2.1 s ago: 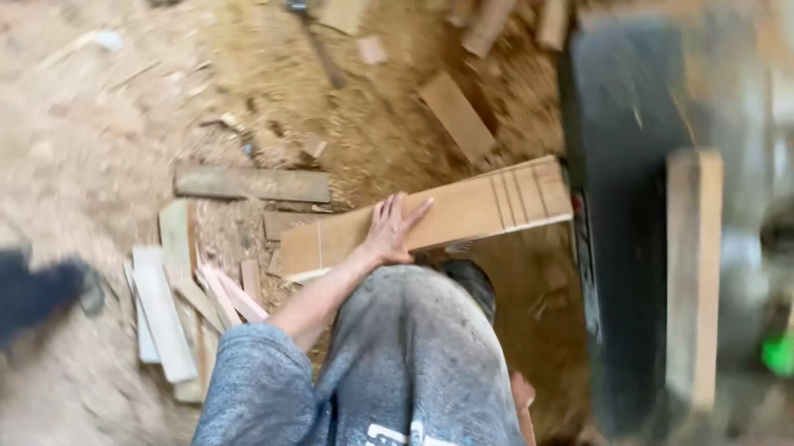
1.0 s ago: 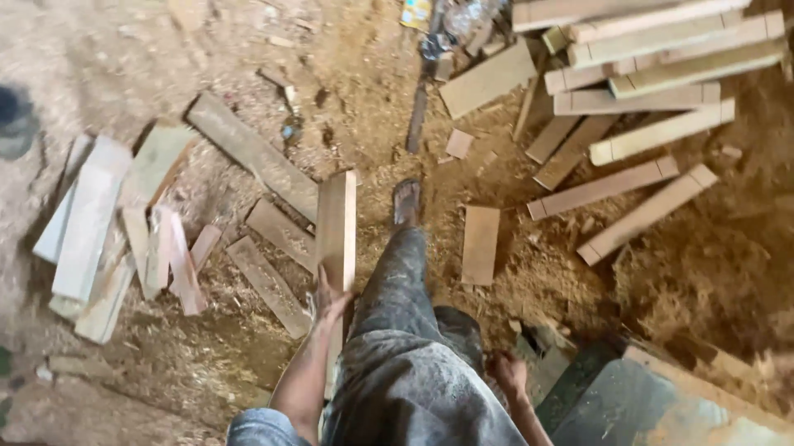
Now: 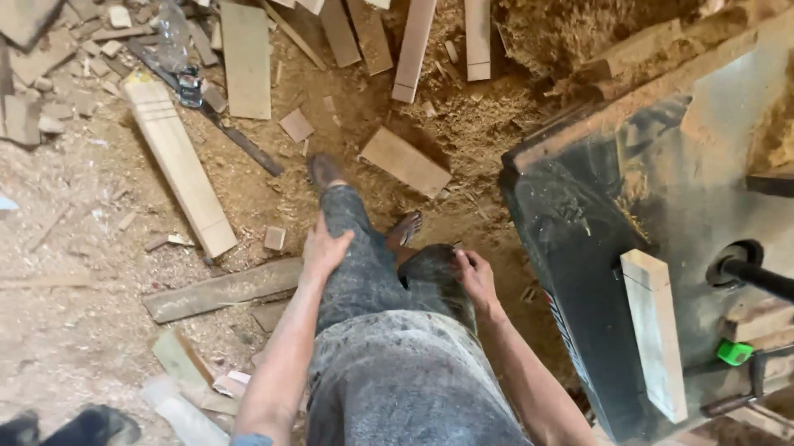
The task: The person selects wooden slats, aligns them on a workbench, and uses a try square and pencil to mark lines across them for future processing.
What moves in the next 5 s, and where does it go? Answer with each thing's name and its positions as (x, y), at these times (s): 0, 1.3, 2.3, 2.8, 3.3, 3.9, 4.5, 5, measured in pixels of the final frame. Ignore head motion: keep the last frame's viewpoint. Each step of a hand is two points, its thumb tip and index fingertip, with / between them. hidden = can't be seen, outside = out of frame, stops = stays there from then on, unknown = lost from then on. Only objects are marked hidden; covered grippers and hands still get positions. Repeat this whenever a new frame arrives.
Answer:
reddish wooden slat with pencil marks: (654, 334) (654, 334) (654, 334) (654, 334) (654, 334) (641, 378) (659, 392) (635, 380)
pinkish wooden slat with a cut near each end: (416, 43) (416, 43) (422, 91) (536, 353) (576, 396) (592, 406) (630, 387) (602, 373)
dark pencil: hidden hidden hidden (547, 412) outside outside hidden hidden
left hand: (353, 230)/(323, 216) (341, 127)/(331, 116) (380, 55)/(368, 55) (510, 264)/(512, 232) (622, 350)/(658, 348) (607, 381)/(643, 368) (596, 352)/(648, 363) (573, 344)/(612, 343)
right hand: (461, 254)/(455, 255) (372, 39)/(371, 42) (419, 171)/(430, 147) (505, 395)/(539, 363) (568, 437)/(590, 409) (584, 440)/(597, 406) (619, 436)/(626, 439) (610, 428)/(619, 432)

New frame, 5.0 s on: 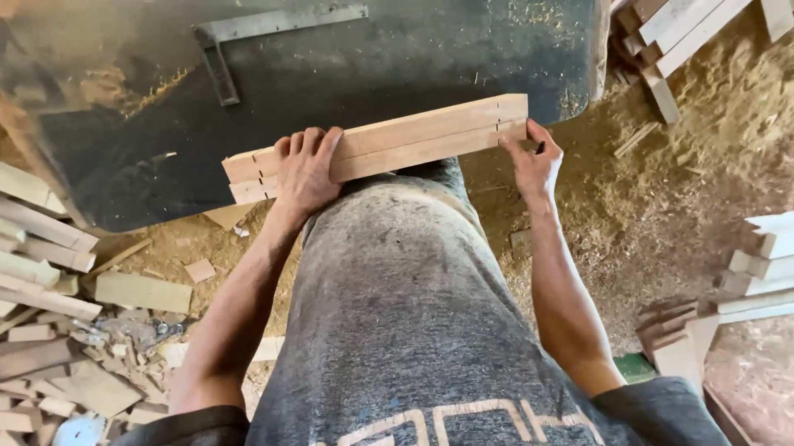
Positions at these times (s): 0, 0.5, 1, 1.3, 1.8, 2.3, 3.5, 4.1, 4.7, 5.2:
left hand: (338, 180)/(340, 134) (313, 177)/(263, 134) (257, 184)/(226, 171) (258, 183)/(223, 174) (262, 189)/(225, 179) (260, 181)/(222, 174) (260, 183)/(228, 174) (261, 185)/(228, 175) (261, 185)/(231, 176) (265, 185)/(236, 176)

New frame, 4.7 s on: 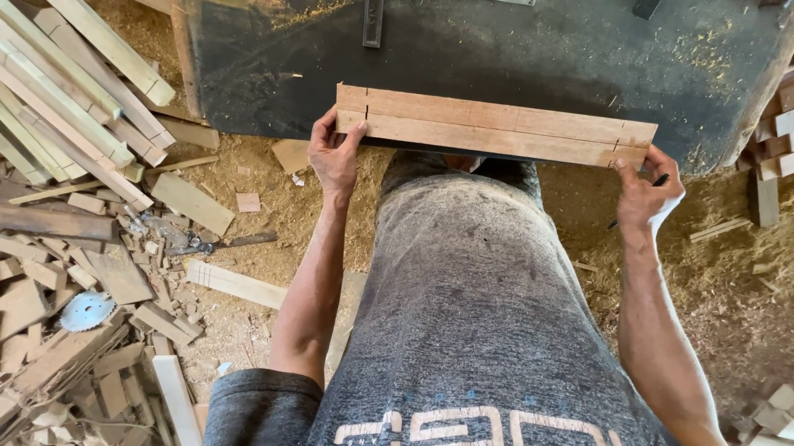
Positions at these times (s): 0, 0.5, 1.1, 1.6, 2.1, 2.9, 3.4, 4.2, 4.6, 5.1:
pinkish wooden slat with a cut near each end: (491, 139) (491, 140) (475, 138) (475, 134) (475, 134) (494, 137) (497, 136) (484, 158) (480, 171) (310, 64)
dark pencil: (638, 203) (629, 205) (632, 197) (635, 189) (634, 189) (633, 194) (632, 197) (594, 227) (601, 236) (543, 197)
left hand: (363, 126)/(339, 108) (366, 127)/(342, 110) (367, 126)/(337, 105) (369, 120)/(339, 99) (369, 118)/(341, 99) (361, 122)/(336, 103) (367, 125)/(340, 103) (347, 145)/(340, 150) (330, 161)/(329, 124) (314, 42)/(293, 1)
right hand: (622, 152)/(646, 146) (621, 160)/(636, 163) (611, 159)/(647, 147) (612, 151)/(648, 138) (616, 152)/(650, 142) (616, 151)/(645, 141) (623, 151)/(653, 141) (609, 180)/(621, 186) (611, 212)/(620, 198) (497, 210)/(497, 164)

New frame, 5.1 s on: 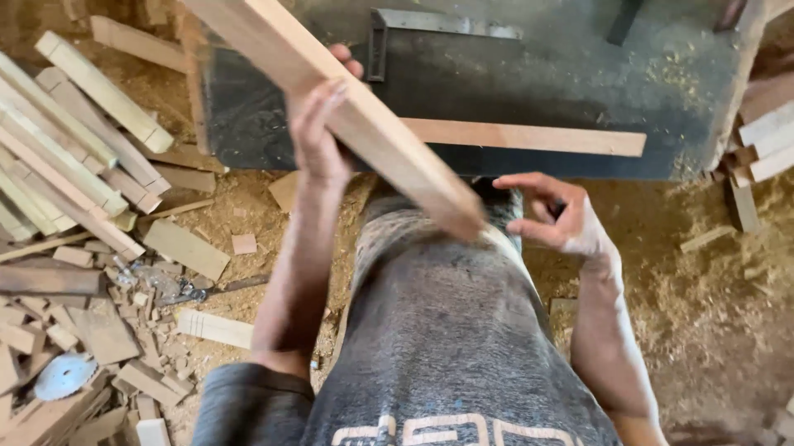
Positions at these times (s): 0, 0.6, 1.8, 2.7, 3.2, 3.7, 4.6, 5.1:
pinkish wooden slat with a cut near each end: (335, 99) (460, 201) (485, 161) (475, 160) (474, 161) (479, 161) (488, 163) (489, 163)
metal try square: (419, 22) (419, 22) (419, 22) (419, 22) (419, 22) (419, 22) (419, 22) (453, 72)
dark pencil: (555, 208) (578, 244) (594, 227) (612, 216) (614, 216) (618, 214) (619, 217) (595, 204)
left hand: (341, 79)/(319, 47) (451, 232)/(500, 177) (375, 155)/(330, 118) (383, 158)/(347, 129) (378, 157)/(343, 132) (381, 157)/(346, 131) (377, 160)/(346, 135) (389, 49)/(364, 21)
right hand: (512, 224)/(507, 182) (653, 221)/(636, 176) (596, 171)/(619, 171) (605, 173)/(634, 164) (607, 170)/(630, 162) (607, 168)/(633, 163) (611, 174)/(632, 168) (571, 191)/(579, 184)

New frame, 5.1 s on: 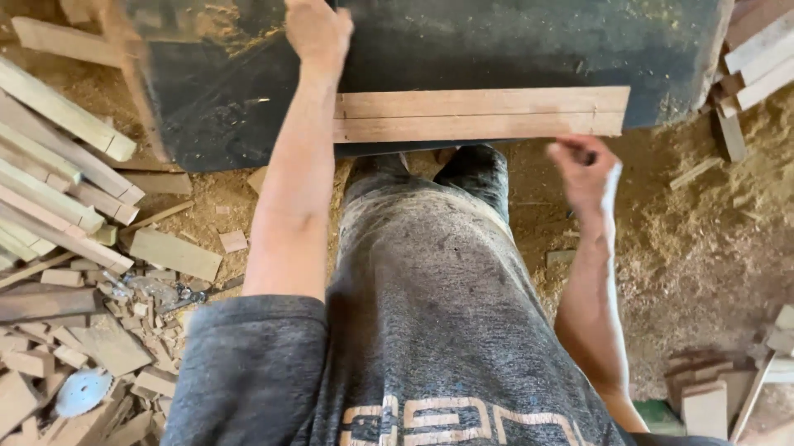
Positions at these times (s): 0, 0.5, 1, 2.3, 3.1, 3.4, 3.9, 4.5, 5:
pinkish wooden slat with a cut near each end: (469, 128) (469, 128) (469, 128) (469, 128) (469, 128) (469, 128) (469, 128) (441, 149) (404, 237)
metal try square: (384, 47) (430, 75) (434, 78) (461, 75) (483, 73) (480, 69) outside stops
dark pencil: (583, 155) (555, 179) (557, 165) (519, 177) (526, 142) (529, 174) (544, 178) (583, 118) (538, 76)
left hand: (342, 9)/outside (419, 132)/(428, 95) (421, 158)/(443, 111) (450, 162)/(468, 108) (470, 156)/(493, 108) (471, 155)/(489, 103) (452, 91)/(426, 18) (426, 150)/(438, 137) (403, 259)/(405, 236)
right hand: (557, 144)/(565, 136) (530, 179)/(523, 182) (529, 151)/(514, 162) (503, 173)/(493, 168) (521, 139)/(515, 126) (515, 180)/(503, 182) (536, 189)/(506, 183) (568, 132)/(547, 122) (516, 98)/(507, 87)

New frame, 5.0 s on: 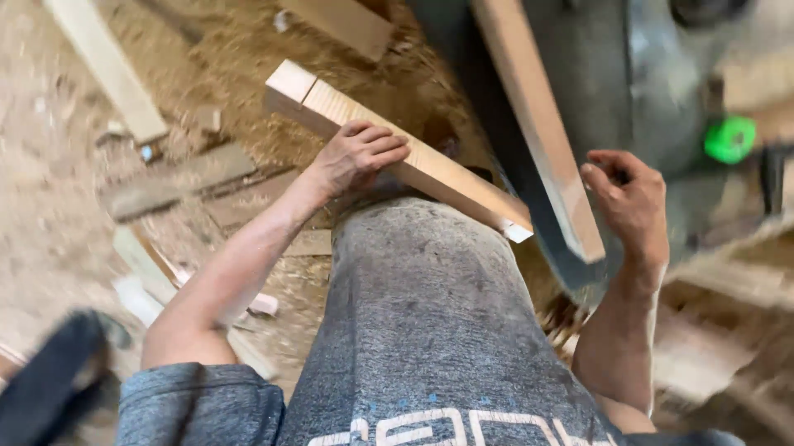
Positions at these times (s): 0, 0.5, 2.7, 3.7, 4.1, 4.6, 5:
pinkish wooden slat with a cut near each end: (397, 151) (269, 141) hidden hidden (198, 39) stops
dark pencil: (614, 176) (410, 104) outside outside (417, 50) (394, 259) (409, 349)
pale yellow wooden slat: hidden hidden outside outside outside (585, 231) (578, 227)
left hand: (381, 161)/(409, 150) (257, 188)/(235, 178) outside outside outside outside (477, 16)/outside
right hand: (589, 170)/(589, 159) (398, 115)/(403, 105) outside outside (462, 54)/(471, 27) (437, 311)/(459, 260) (375, 347)/(405, 298)

